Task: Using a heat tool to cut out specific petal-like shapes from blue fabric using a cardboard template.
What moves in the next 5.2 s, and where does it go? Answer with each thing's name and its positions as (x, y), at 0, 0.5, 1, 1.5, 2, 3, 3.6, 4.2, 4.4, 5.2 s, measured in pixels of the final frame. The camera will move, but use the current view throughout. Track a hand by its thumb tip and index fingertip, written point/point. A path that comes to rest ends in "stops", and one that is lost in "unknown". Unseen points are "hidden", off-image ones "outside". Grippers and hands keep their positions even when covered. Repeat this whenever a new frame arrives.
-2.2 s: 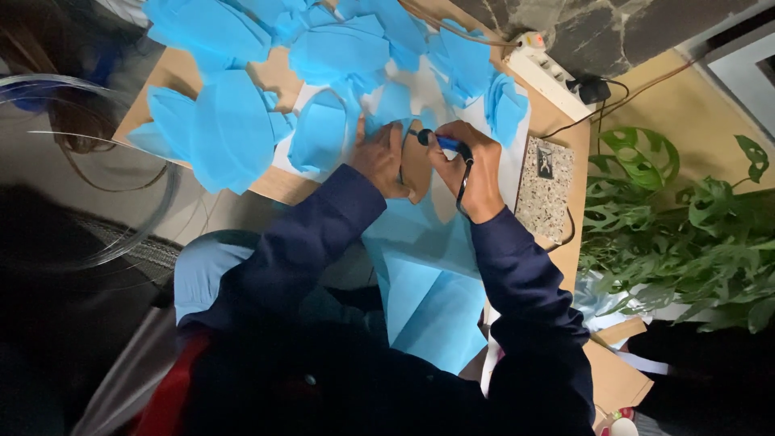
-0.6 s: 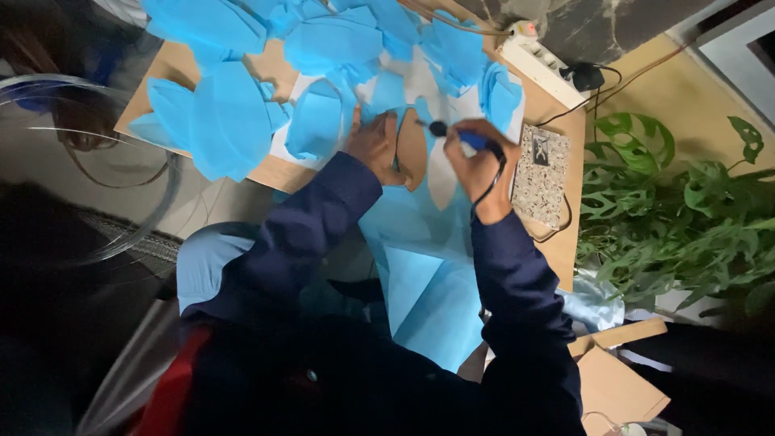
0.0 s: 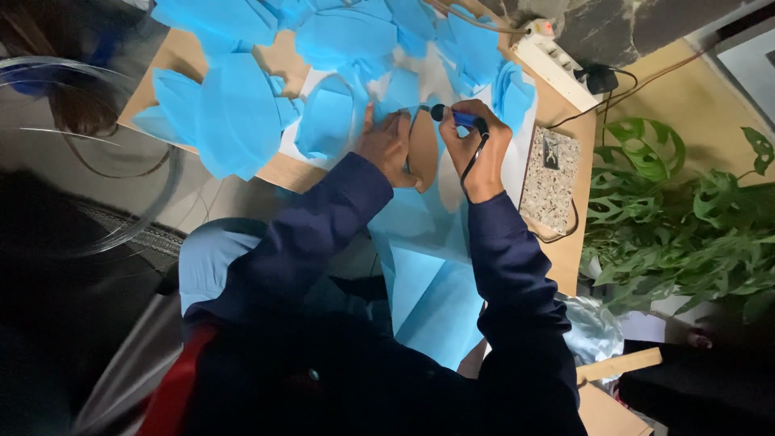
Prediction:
blue-handled soldering iron: (460, 117) (458, 118) (455, 129) (452, 144) (455, 160) (471, 118) (456, 109) (451, 134) (451, 140) (508, 175)
left hand: (440, 155)/(405, 107) (429, 177)/(410, 110) (432, 178)/(412, 113) (436, 141)/(406, 104) (440, 140)/(405, 97) (425, 176)/(408, 102) (439, 166)/(407, 97) (438, 164)/(413, 100) (437, 151)/(414, 103) (417, 184)/(409, 131)
right hand: (450, 109)/(455, 110) (450, 110)/(453, 113) (448, 121)/(449, 127) (447, 135)/(445, 141) (451, 151)/(446, 158) (459, 110)/(460, 115) (447, 102)/(451, 106) (441, 127)/(443, 134) (442, 133)/(445, 141) (497, 168)/(500, 168)

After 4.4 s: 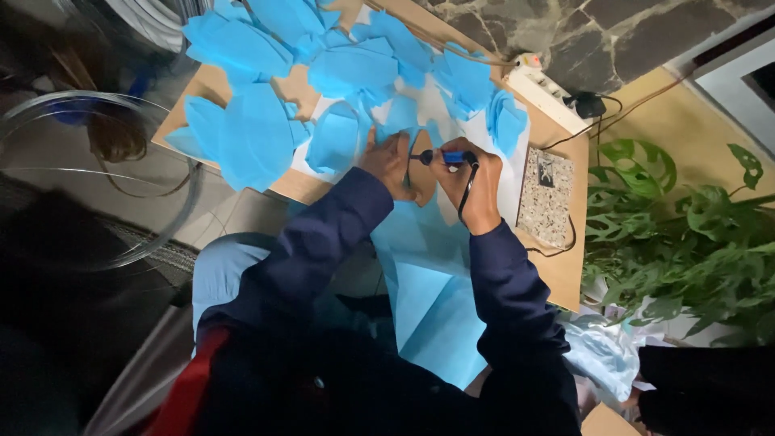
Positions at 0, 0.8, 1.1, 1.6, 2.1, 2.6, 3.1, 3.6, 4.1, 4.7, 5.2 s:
blue-handled soldering iron: (448, 157) (502, 189) (510, 204) (474, 211) (452, 207) (453, 212) (465, 221) (473, 231) (458, 213) (444, 210) (457, 218)
left hand: (438, 171)/(416, 128) (420, 203)/(412, 155) (416, 202)/(417, 160) (410, 201)/(412, 164) (406, 205)/(409, 170) (403, 193)/(412, 163) (399, 188)/(416, 160) (399, 188)/(414, 161) (401, 200)/(413, 164) (402, 199)/(409, 165) (402, 194)/(408, 163)
right hand: (440, 151)/(443, 158) (492, 183)/(494, 182) (502, 194)/(505, 197) (467, 200)/(468, 202) (446, 195)/(447, 196) (447, 201)/(447, 202) (456, 212)/(459, 211) (465, 220)/(467, 219) (449, 203)/(451, 203) (434, 199)/(436, 199) (449, 206)/(449, 209)

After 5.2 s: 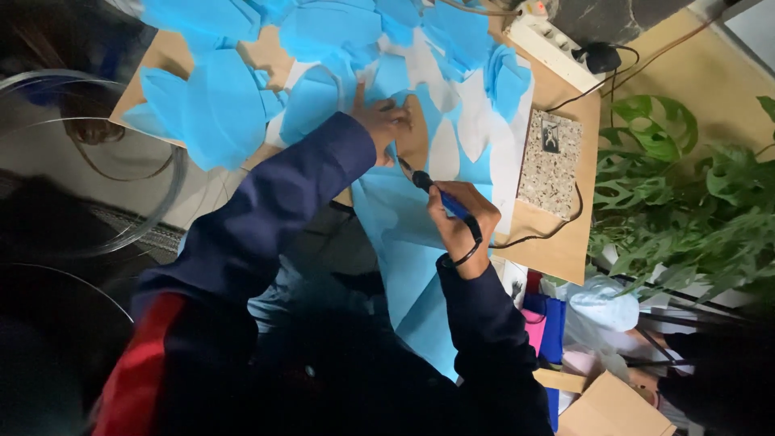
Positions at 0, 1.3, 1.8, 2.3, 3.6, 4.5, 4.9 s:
blue-handled soldering iron: (443, 197) (468, 216) (475, 217) (478, 222) (451, 223) (463, 229) (464, 224)
left hand: (391, 170)/(398, 136) (404, 159)/(399, 124) (407, 158)/(400, 121) (412, 160)/(404, 123) (412, 173)/(419, 137) (418, 170)/(417, 129) (412, 171)/(420, 132)
right hand: (434, 185)/(435, 188) (461, 202)/(460, 202) (467, 205)/(466, 207) (471, 209)/(469, 211) (442, 212)/(445, 211) (452, 215)/(451, 217) (457, 209)/(457, 210)

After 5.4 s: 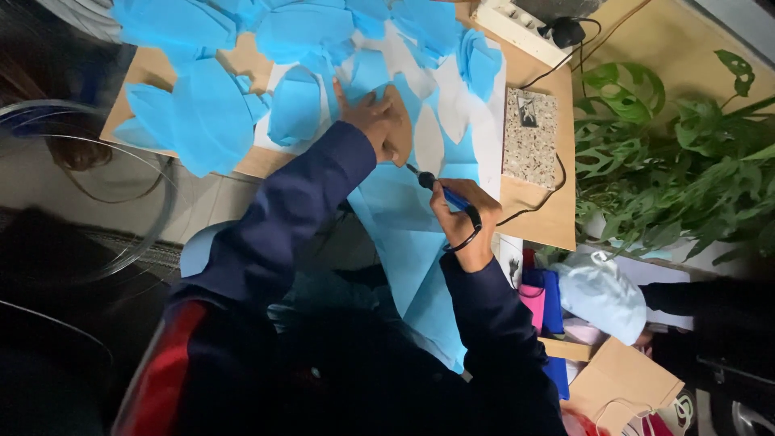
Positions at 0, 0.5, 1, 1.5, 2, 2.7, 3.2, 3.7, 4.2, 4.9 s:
blue-handled soldering iron: (447, 194) (445, 200) (572, 180) (540, 135) (538, 144) stops
left hand: (399, 158)/(401, 115) (401, 155)/(397, 117) (396, 159)/(399, 120) (407, 153)/(398, 115) (398, 161)/(397, 121) (397, 148)/(395, 119) (397, 145)/(393, 125) (403, 138)/(396, 109) (396, 153)/(398, 114) (408, 152)/(389, 136)
right hand: (436, 181)/(439, 183) (438, 188)/(436, 191) (563, 165)/(566, 161) (539, 144)/(532, 140) (567, 143)/(560, 127) (408, 108)/(421, 99) (414, 89)/(417, 91) (392, 81)/(390, 75) (402, 70)/(397, 63) (416, 94)/(413, 96)

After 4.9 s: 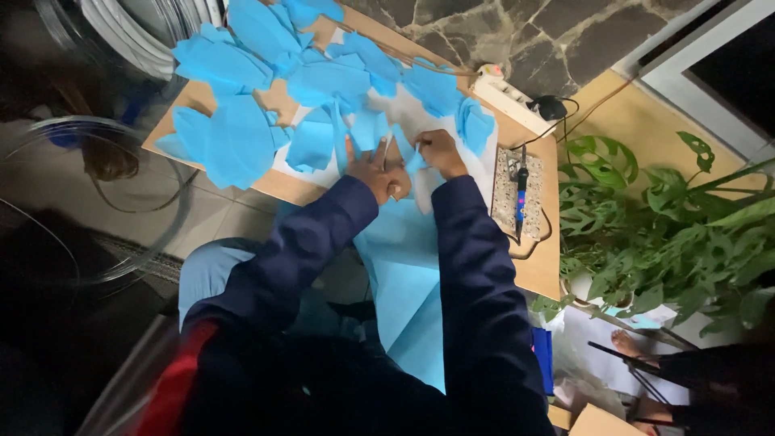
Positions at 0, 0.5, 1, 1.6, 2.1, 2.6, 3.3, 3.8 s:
brown cardboard petal template: (397, 171) (397, 171) hidden hidden (417, 201) (398, 164) stops
blue fabric petal: hidden hidden hidden (427, 186) (365, 176) (344, 193) (321, 134) (327, 142)
left hand: (406, 188)/(390, 174) (415, 189)/(394, 151) (415, 190)/(411, 150) (419, 177)/(425, 179) (357, 177)/(353, 188) (336, 189)/(333, 194) (292, 190)/(296, 170) (289, 187)/(294, 183)
right hand: (418, 142)/(415, 144) (403, 148)/(407, 151) (427, 128)/(434, 125) (509, 158)/(510, 173) (418, 239)/(416, 247) (397, 217)/(398, 200) (344, 139)/(338, 123) (334, 149)/(330, 135)

